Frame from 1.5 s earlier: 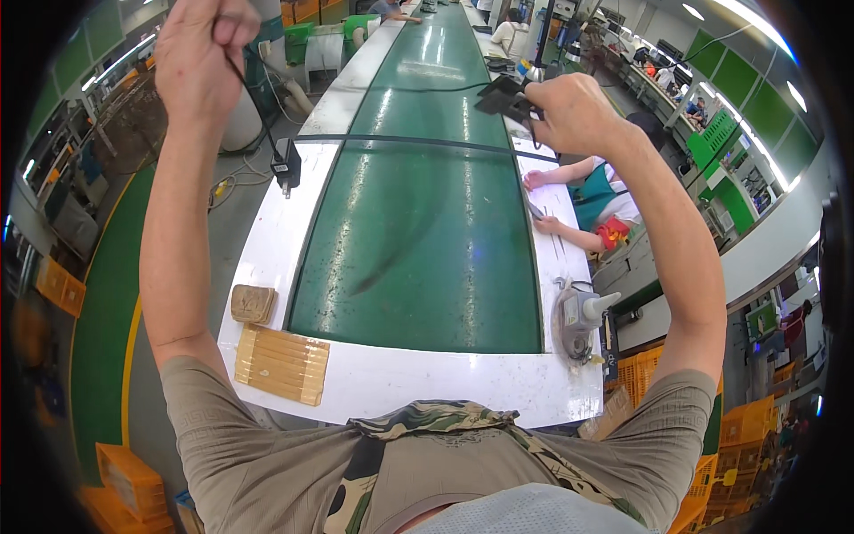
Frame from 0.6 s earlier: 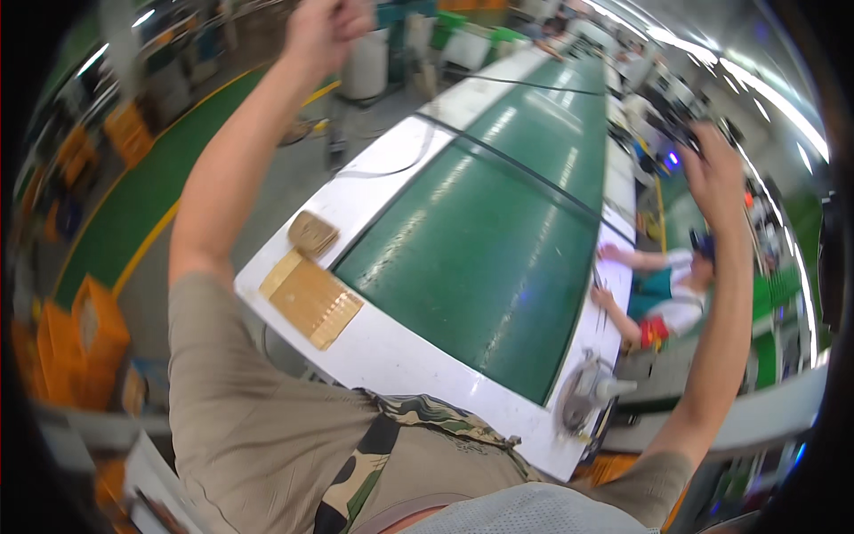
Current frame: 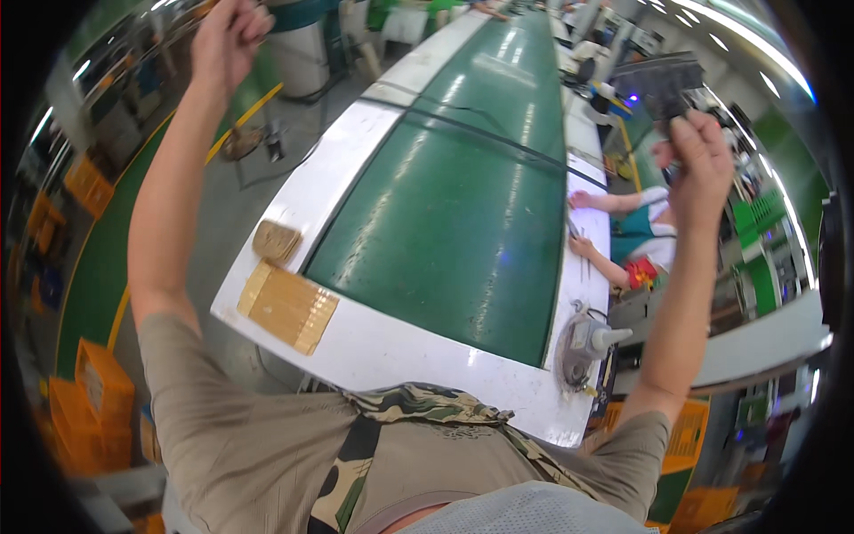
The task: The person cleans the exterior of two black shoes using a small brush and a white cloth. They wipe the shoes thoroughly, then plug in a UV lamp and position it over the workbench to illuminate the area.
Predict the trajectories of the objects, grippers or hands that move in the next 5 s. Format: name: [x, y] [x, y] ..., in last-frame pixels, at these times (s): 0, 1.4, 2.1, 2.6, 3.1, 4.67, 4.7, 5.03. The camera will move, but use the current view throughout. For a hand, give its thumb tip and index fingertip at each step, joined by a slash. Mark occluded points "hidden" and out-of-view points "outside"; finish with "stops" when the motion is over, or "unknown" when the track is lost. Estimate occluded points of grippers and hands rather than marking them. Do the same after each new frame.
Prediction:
black power adapter with cord: [274, 144] [198, 198] [298, 189] [321, 185] [339, 195] [372, 299] [374, 306] [343, 326]
black metal mounting clip: [659, 83] [519, 39] hidden hidden hidden outside stops
black gooseneck UV lamp: [607, 73] [607, 73] [607, 73] [607, 73] [607, 73] [649, 29] [651, 24] [674, 20]
left hand: outside/[235, 9] [120, 107]/[134, 124] [260, 86]/[280, 108] [289, 86]/[307, 108] [297, 139]/[315, 155] [344, 241]/[354, 260] [343, 243]/[351, 261] [329, 255]/[339, 272]
right hand: [678, 125]/[674, 114] [537, 62]/[528, 68] outside unknown

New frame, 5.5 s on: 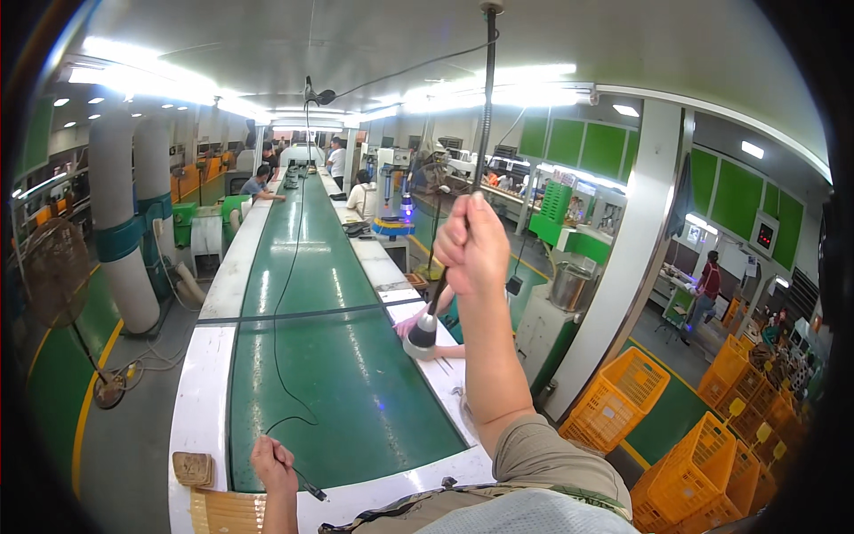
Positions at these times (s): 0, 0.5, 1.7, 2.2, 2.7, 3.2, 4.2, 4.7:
black power adapter with cord: [315, 491] [314, 483] [313, 533] [339, 509] [359, 490] [241, 497] [118, 451] [123, 405]
black gooseneck UV lamp: [475, 194] [580, 219] hidden [278, 301] stops
left hand: [259, 435]/[274, 448] [265, 427]/[280, 439] [239, 499]/[256, 495] [312, 465]/[334, 457] [337, 487]/[336, 484] [239, 492]/[247, 487] [114, 450]/[119, 451] [119, 402]/[124, 405]
right hand: [479, 194]/[460, 210] [582, 233]/[563, 249] [515, 344]/[516, 312] [367, 519]/[356, 511] [359, 485]/[341, 479] [246, 492]/[222, 472] [195, 474]/[195, 460] [192, 462]/[196, 454]

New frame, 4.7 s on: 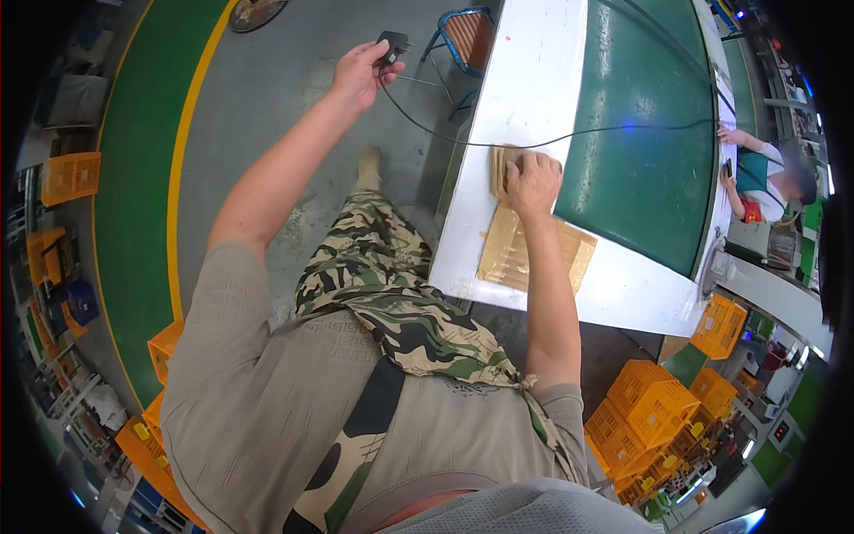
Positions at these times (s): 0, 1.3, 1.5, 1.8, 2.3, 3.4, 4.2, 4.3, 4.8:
black power adapter with cord: [391, 47] [469, 80] [475, 90] [480, 92] [489, 88] [518, 95] [530, 104] stops
left hand: [383, 42]/[389, 47] [472, 69]/[471, 78] [477, 80]/[476, 88] [480, 81]/[487, 91] [485, 87]/[496, 87] [518, 93]/[517, 98] [528, 103]/[531, 109] [523, 101]/[529, 104] [519, 102]/[526, 106]
right hand: [513, 165]/[525, 154] [503, 49]/[530, 37] [503, 49]/[531, 38] [503, 47]/[534, 38] [502, 44]/[530, 35] [517, 42]/[531, 37] stops

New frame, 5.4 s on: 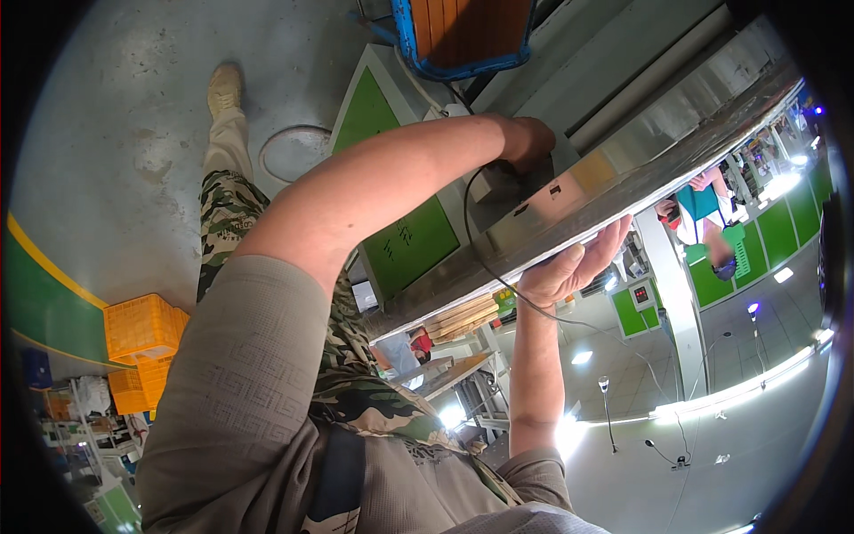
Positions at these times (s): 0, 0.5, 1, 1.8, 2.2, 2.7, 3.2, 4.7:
left hand: [529, 165]/[531, 158] [525, 167]/[524, 158] [523, 166]/[519, 162] [514, 187]/[523, 171] [510, 180]/[514, 164] [522, 167]/[522, 149] [519, 179]/[519, 161] [501, 150]/[506, 140]

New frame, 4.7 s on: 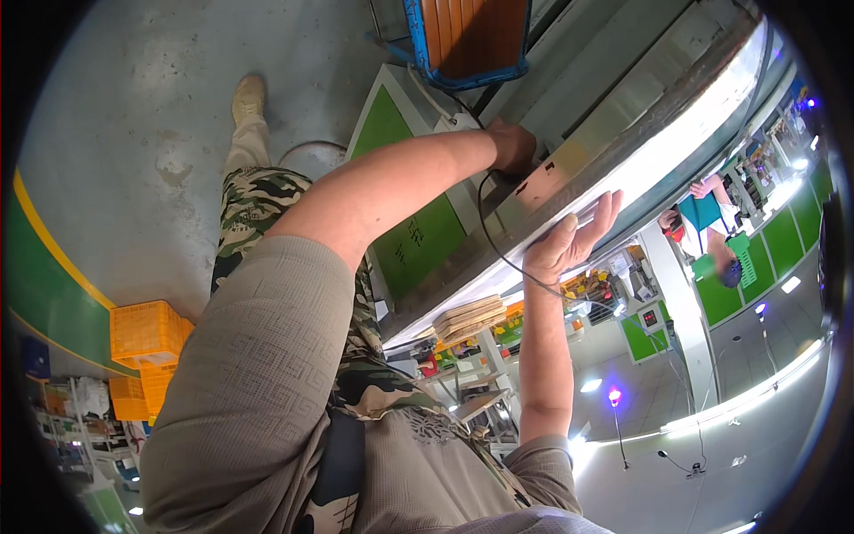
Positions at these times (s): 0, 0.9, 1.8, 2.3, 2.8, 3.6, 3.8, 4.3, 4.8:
left hand: [503, 160]/[508, 151] [405, 187]/[408, 142] [518, 118]/[495, 103] [422, 310]/[432, 298] [401, 321]/[426, 321] [390, 321]/[413, 313] [391, 318]/[414, 311] [429, 319]/[451, 319] [473, 288]/[488, 274]
right hand: [574, 216]/[610, 193] [552, 182]/[582, 174] [397, 357]/[400, 348] [347, 357]/[350, 347] [329, 360]/[332, 353] [430, 352]/[437, 345] [444, 350]/[452, 343] [507, 332]/[514, 326] [614, 389]/[625, 386]

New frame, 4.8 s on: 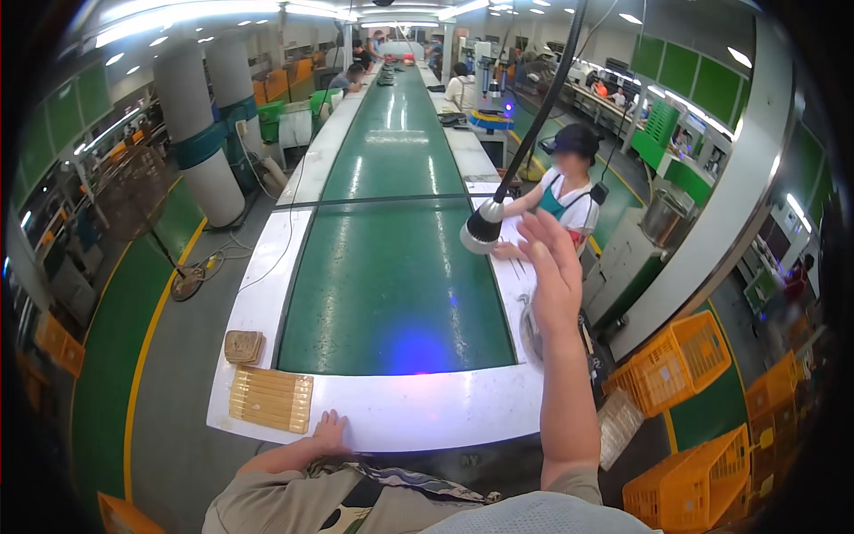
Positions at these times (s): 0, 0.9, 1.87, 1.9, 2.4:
black gooseneck UV lamp: [540, 117] [598, 100] [532, 55] [532, 52] [527, 59]
left hand: [349, 451]/[342, 415] [363, 364]/[356, 341] outside unknown
right hand: [542, 245]/[540, 216] [569, 215]/[545, 204] [536, 213]/[506, 214] [534, 211]/[504, 212] [510, 237]/[488, 240]

